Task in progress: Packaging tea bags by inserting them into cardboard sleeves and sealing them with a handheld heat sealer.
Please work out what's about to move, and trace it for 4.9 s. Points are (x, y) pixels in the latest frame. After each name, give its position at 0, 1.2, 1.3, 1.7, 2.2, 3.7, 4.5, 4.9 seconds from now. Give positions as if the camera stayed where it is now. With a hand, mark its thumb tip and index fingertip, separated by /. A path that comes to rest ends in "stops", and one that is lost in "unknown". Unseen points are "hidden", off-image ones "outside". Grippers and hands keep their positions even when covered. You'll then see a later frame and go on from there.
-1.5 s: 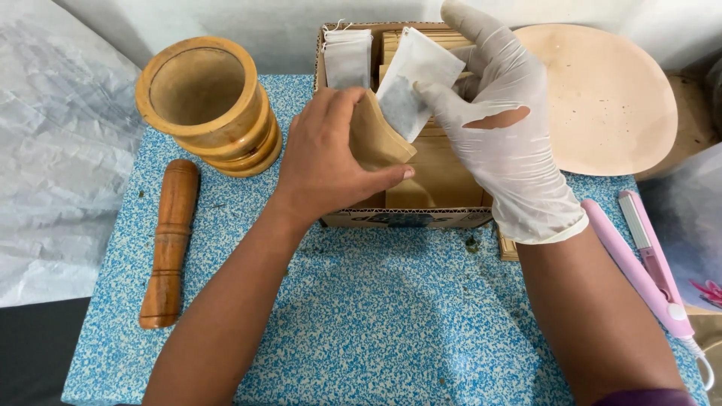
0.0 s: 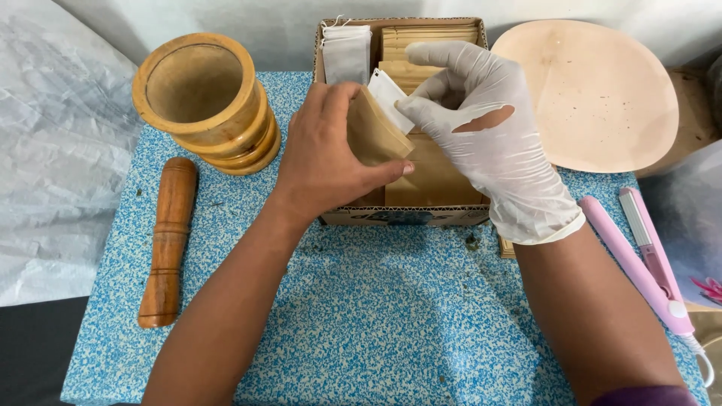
brown paper sleeve: (376, 131) (376, 132) (376, 133) (370, 130) (378, 129) (388, 134) (432, 162) (432, 162)
left hand: (411, 167)/(364, 96) (409, 169)/(364, 92) (409, 169)/(363, 93) (400, 168)/(363, 94) (407, 168)/(364, 93) (408, 182)/(378, 79) (458, 193)/(450, 102) (452, 190)/(444, 101)
right hand: (402, 102)/(409, 55) (403, 118)/(394, 70) (404, 123)/(390, 72) (388, 140)/(372, 65) (407, 113)/(398, 46) (409, 128)/(426, 72) (448, 160)/(455, 99) (439, 161)/(449, 100)

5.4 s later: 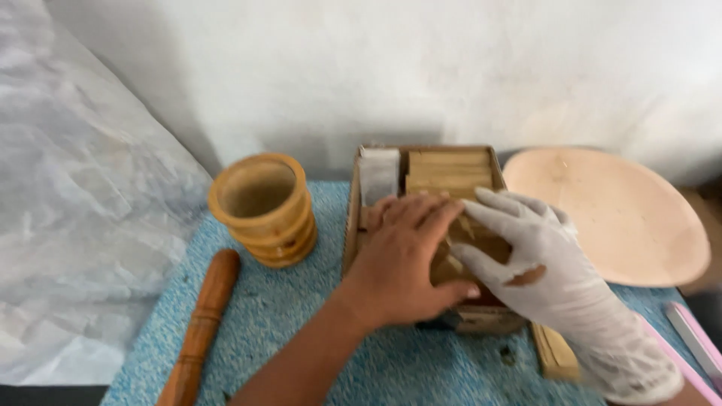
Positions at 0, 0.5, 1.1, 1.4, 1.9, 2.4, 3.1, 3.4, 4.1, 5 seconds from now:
brown paper sleeve: (447, 265) (447, 265) (447, 265) (447, 265) (447, 265) (447, 265) (447, 265) (447, 265) (430, 249) (433, 250)
pink handheld heat sealer: (690, 355) (690, 355) (690, 355) (716, 377) outside outside (661, 273) (507, 228) (494, 203) (486, 210)
left hand: (481, 292)/(463, 206) (471, 288)/(455, 203) (478, 277)/(464, 196) (551, 297)/(547, 203) outside/(680, 288) (691, 405)/(692, 336) (552, 279)/(594, 211) (427, 293)/(399, 176) (442, 268)/(424, 222) (438, 271)/(422, 230)
right hand: (459, 254)/(463, 201) (460, 249)/(461, 198) (467, 245)/(476, 194) (551, 259)/(572, 204) (666, 326)/(670, 277) outside/(715, 353) (604, 294)/(633, 237) (490, 241)/(503, 204) (485, 204)/(501, 185) (462, 221)/(479, 194)

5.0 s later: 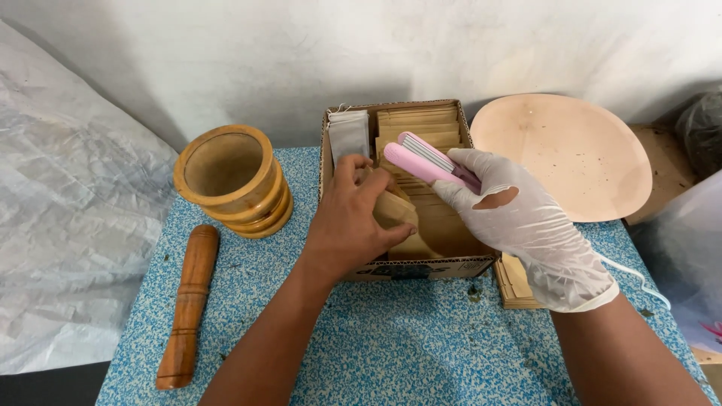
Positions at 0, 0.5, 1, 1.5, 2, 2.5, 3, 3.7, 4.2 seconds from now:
brown paper sleeve: (395, 210) (380, 204) (382, 201) (385, 199) (380, 193) (377, 205) (372, 176) (369, 193) (371, 197)
pink handheld heat sealer: (440, 168) (411, 190) (410, 186) (404, 179) (407, 175) (403, 180) (407, 158) (399, 172) (398, 171)
left hand: (407, 228)/(389, 191) (414, 214)/(351, 136) (412, 216)/(351, 137) (405, 221)/(360, 156) (406, 213)/(364, 143) (378, 191)/(370, 145) (382, 194)/(357, 140) (371, 174)/(369, 169) (371, 173)/(370, 174)
right hand: (424, 179)/(441, 151) (410, 203)/(419, 174) (411, 193)/(412, 166) (419, 201)/(414, 166) (415, 184)/(414, 169) (413, 189)/(417, 170) (415, 171)/(421, 143) (412, 179)/(411, 155) (412, 179)/(409, 157)

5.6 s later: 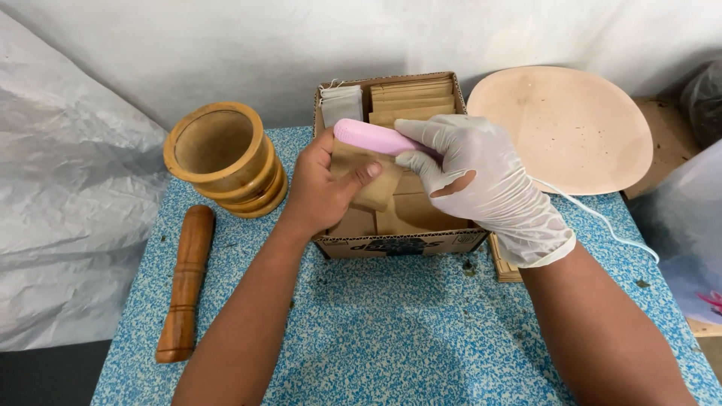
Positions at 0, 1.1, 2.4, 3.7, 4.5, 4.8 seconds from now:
brown paper sleeve: (368, 174) (369, 183) (369, 185) (377, 201) stops
pink handheld heat sealer: (389, 142) (385, 150) (388, 151) (408, 142) (649, 213) (655, 248)
left hand: (381, 163)/(371, 138) (366, 149)/(364, 143) (369, 150)/(364, 142) (385, 158)/(359, 114) (621, 198)/(632, 154) (636, 237)/(649, 196)
right hand: (398, 146)/(392, 129) (395, 152)/(417, 176) (388, 151)/(417, 170) (405, 161)/(419, 137) (634, 243)/(661, 197) (639, 278)/(688, 234)

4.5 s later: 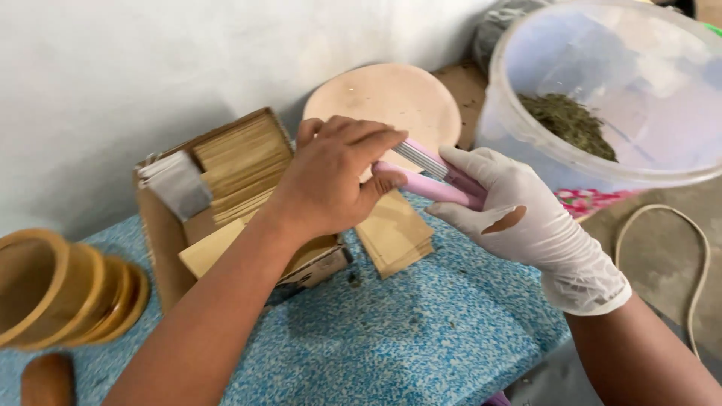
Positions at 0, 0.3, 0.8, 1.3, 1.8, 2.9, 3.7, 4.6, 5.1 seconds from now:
brown paper sleeve: (217, 253) (217, 253) (217, 253) (217, 253) (211, 271) (260, 253) (269, 258) (273, 252) (277, 251)
pink handheld heat sealer: (438, 178) (480, 192) (479, 207) (472, 227) stops
left hand: (405, 178)/(403, 137) (452, 194)/(451, 156) (436, 207)/(454, 174) (218, 225)/(200, 181) (190, 261)/(186, 259) (250, 240)/(249, 228) (244, 279)/(243, 268) (242, 272)/(207, 233) (231, 249)/(203, 229)
right hand: (433, 210)/(438, 162) (469, 225)/(489, 174) (467, 237)/(497, 194) (284, 220)/(278, 174) (214, 262)/(200, 217) (278, 234)/(268, 214) (305, 250)/(303, 245) (311, 225)/(309, 201) (283, 228)/(291, 206)

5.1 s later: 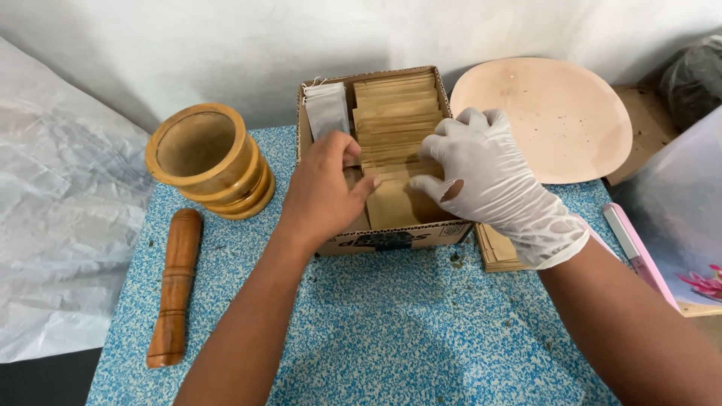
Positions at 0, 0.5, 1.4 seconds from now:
left hand: (373, 184)/(357, 156) (415, 215)/(360, 145) (412, 214)/(364, 145)
right hand: (417, 184)/(430, 167) (371, 192)/(371, 139) (371, 189)/(376, 141)

